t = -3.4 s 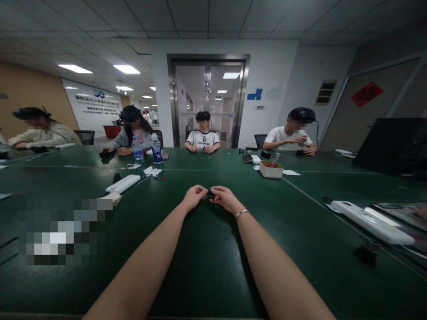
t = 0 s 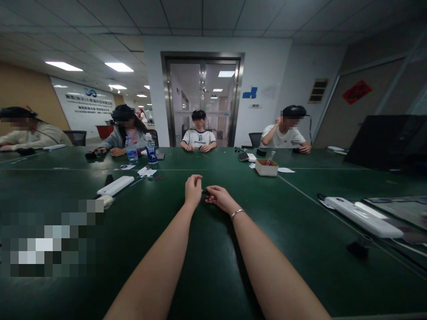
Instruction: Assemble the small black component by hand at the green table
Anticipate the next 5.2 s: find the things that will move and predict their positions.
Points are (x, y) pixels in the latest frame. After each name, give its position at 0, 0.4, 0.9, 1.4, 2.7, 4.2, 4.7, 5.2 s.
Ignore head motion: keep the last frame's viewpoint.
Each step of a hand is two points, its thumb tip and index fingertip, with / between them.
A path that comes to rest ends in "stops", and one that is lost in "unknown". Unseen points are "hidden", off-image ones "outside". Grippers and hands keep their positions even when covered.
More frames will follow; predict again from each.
left hand: (200, 179)/(203, 177) (202, 185)/(205, 188) (203, 186)/(204, 188) (203, 186)/(204, 186) (202, 189)/(203, 185) (205, 190)/(206, 187) (206, 193)/(207, 190) (206, 194)/(206, 190)

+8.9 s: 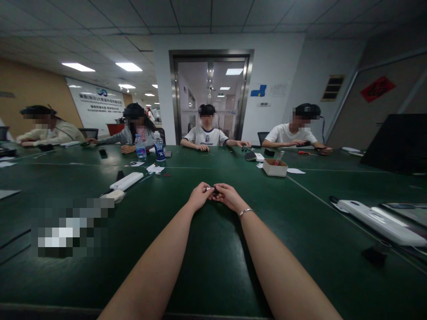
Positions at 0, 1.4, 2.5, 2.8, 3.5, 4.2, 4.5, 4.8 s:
left hand: (215, 188)/(211, 190) (215, 189)/(211, 190) (213, 186)/(210, 194) (213, 186)/(210, 195) (207, 184)/(207, 196) (211, 188)/(211, 187) (210, 184)/(208, 194) (207, 185)/(209, 194)

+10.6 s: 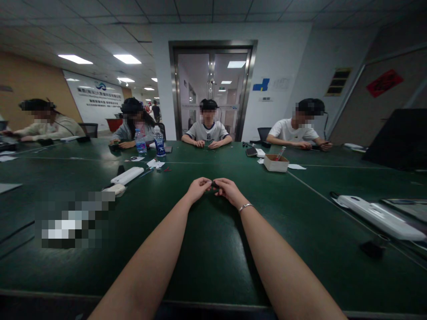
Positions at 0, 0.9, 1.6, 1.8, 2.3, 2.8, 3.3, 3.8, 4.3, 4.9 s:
left hand: (214, 182)/(212, 183) (211, 179)/(209, 192) (210, 179)/(208, 192) (210, 180)/(208, 193) (211, 180)/(208, 193) (212, 180)/(210, 193) (213, 183)/(211, 186) (212, 186)/(211, 182) stops
right hand: (215, 182)/(214, 182) (215, 182)/(214, 181) (213, 186)/(212, 182) (213, 187)/(212, 182) (210, 189)/(210, 186) (210, 188)/(210, 187) (214, 187)/(213, 183) (217, 182)/(217, 180) (215, 183)/(216, 181) (214, 185)/(215, 181)

